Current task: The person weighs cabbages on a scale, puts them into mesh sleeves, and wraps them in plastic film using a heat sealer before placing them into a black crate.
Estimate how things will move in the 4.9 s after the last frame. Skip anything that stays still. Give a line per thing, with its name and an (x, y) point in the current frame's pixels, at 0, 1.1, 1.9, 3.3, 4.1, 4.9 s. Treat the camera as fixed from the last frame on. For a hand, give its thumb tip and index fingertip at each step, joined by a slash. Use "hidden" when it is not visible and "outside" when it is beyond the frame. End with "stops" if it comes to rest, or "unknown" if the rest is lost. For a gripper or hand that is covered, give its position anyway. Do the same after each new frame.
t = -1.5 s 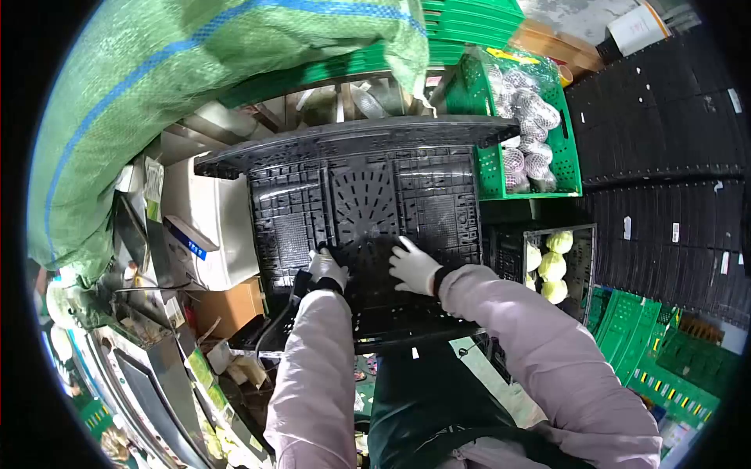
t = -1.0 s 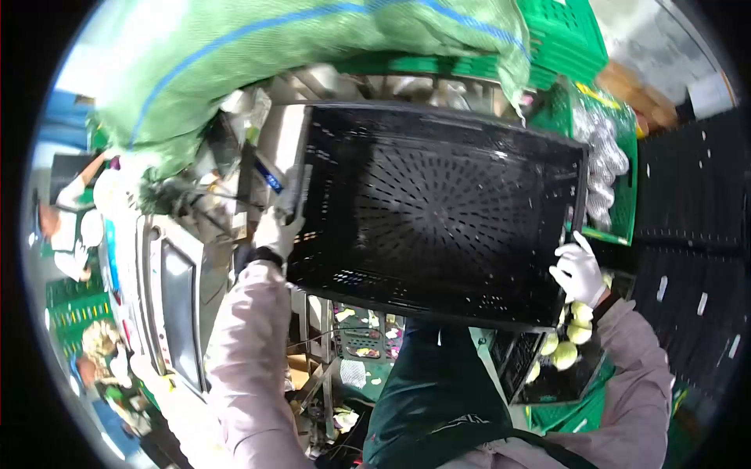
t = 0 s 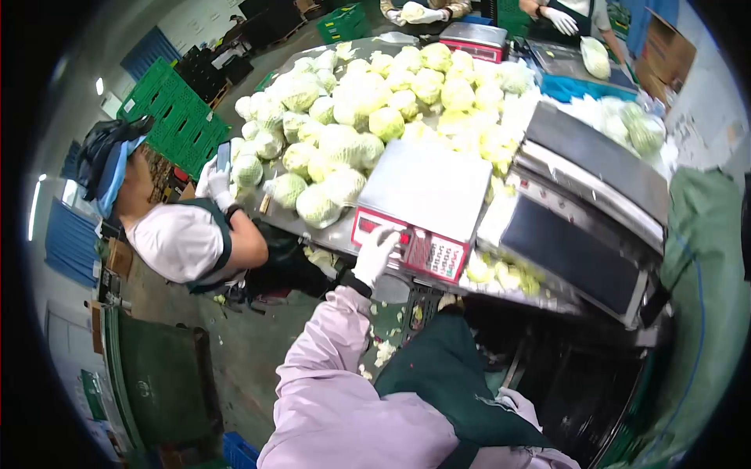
round green cabbage: (386, 123) (427, 90) (434, 177) (507, 142) (621, 138) (621, 138)
left hand: (395, 236)/(393, 224) (405, 95)/(426, 88) (402, 213)/(433, 228) (512, 159)/(488, 122) (577, 148)/(592, 130) (585, 51)/(590, 51)
right hand: (502, 400)/(499, 393) (523, 267)/(520, 263) (457, 197)/(458, 162) (591, 199)/(584, 187) (646, 184)/(641, 172) (675, 111)/(668, 97)

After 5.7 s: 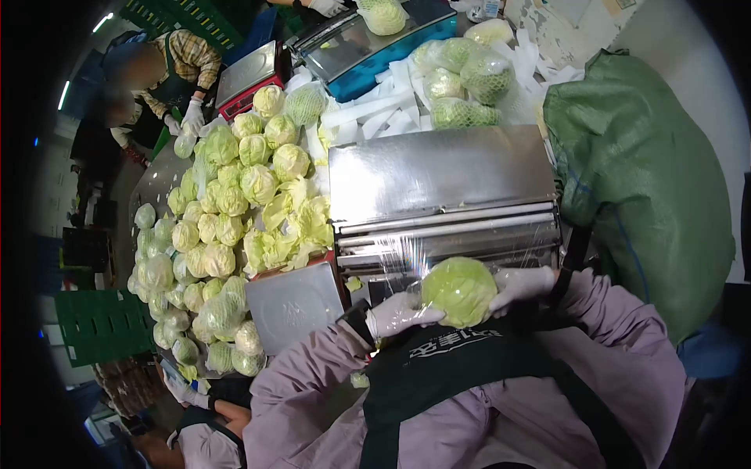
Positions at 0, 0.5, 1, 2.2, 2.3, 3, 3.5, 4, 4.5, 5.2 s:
round green cabbage: (459, 292) (457, 317) (456, 335) (558, 351) (556, 341) (526, 325) stops
film-wrapped pair of cabbages: (225, 311) (225, 311) (225, 311) (225, 311) (225, 311) (225, 311) (224, 293) (200, 305) (371, 299) (431, 47)
left hand: (439, 315)/(438, 309) (404, 338)/(416, 339) (439, 340)/(441, 337) (552, 346)/(539, 334) (528, 346)/(522, 334) (273, 353)/(254, 344) (220, 299)/(204, 299) (213, 330)/(178, 316) (360, 381)/(328, 368) (348, 324)/(320, 298)
right hand: (489, 309)/(476, 305) (518, 330)/(508, 323) (468, 340)/(459, 336) (577, 345)/(562, 333) (571, 337)/(559, 328) (545, 321)/(547, 320) (524, 323)/(535, 311) (341, 352)/(337, 334) (387, 302)/(345, 293) (417, 36)/(421, 32)

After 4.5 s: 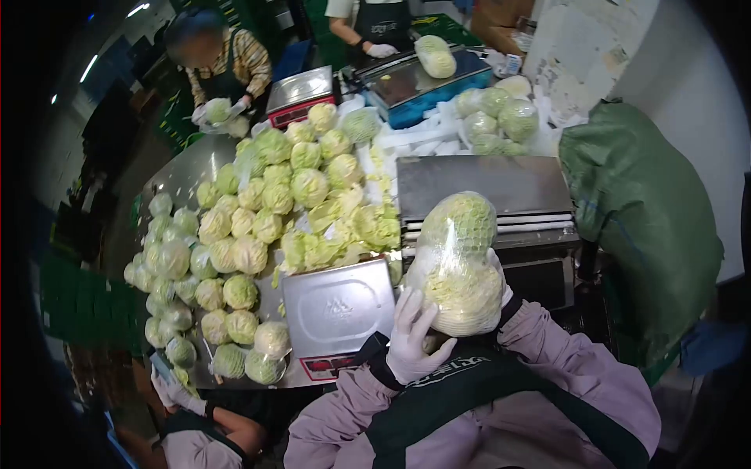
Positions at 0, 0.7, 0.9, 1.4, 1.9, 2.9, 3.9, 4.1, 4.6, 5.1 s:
film-wrapped pair of cabbages: (458, 264) (483, 90) (442, 73) (447, 133) (446, 118) stops
film-wrapped pair of cabbages: (268, 353) (268, 353) (268, 353) (268, 353) (264, 345) (358, 300) (494, 182) (494, 182) (494, 182) (507, 217)
left hand: (450, 340)/(439, 310) (437, 286)/(414, 261) (410, 282)/(387, 266) (295, 358)/(273, 354) (273, 352)/(252, 343) (341, 329)/(360, 288) (443, 228)/(451, 204) (440, 240)/(456, 235) (447, 162)/(446, 151) (490, 225)/(470, 196)
right hand: (488, 248)/(440, 254) (484, 78)/(483, 77) (455, 93)/(458, 82) (456, 128)/(441, 115) (459, 159)/(450, 137) (415, 340)/(396, 284) (553, 212)/(545, 193) (551, 231)/(540, 229) (571, 156)/(563, 144) (550, 223)/(540, 187)

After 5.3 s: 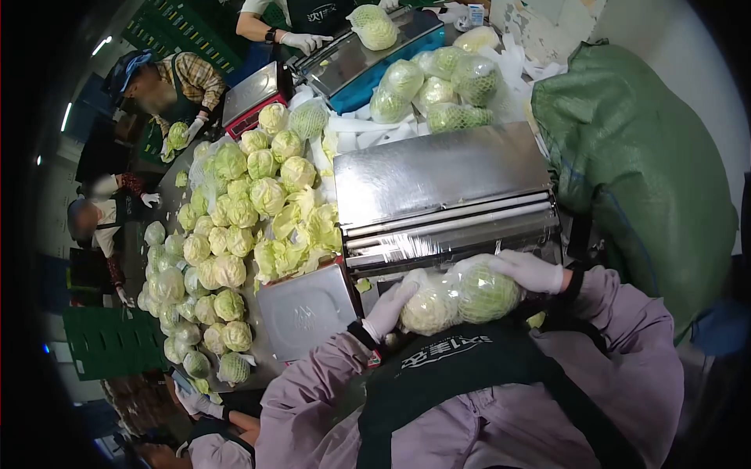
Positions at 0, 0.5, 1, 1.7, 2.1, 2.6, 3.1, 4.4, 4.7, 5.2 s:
film-wrapped pair of cabbages: (459, 294) (455, 318) (454, 312) (447, 114) (432, 62) (426, 77) (400, 101) stops
pale leafy cabbage: (237, 335) (237, 335) (237, 335) (237, 335) (237, 335) (237, 335) (235, 335) (297, 337) (295, 338) (287, 338)
left hand: (413, 282)/(418, 280) (427, 337)/(403, 299) (415, 302)/(415, 260) (475, 320)/(460, 278) (367, 336)/(353, 321) (282, 373)/(276, 370) (228, 328)/(235, 350) (228, 366)/(228, 377) (227, 386)/(233, 369) (228, 375)/(234, 357)
right hand: (491, 267)/(491, 264) (503, 292)/(500, 297) (493, 353)/(465, 315) (475, 127)/(459, 115) (413, 73)/(425, 59) (446, 81)/(455, 56) (410, 205)/(423, 164) (296, 347)/(290, 319) (294, 349)/(289, 319) (284, 353)/(274, 314)

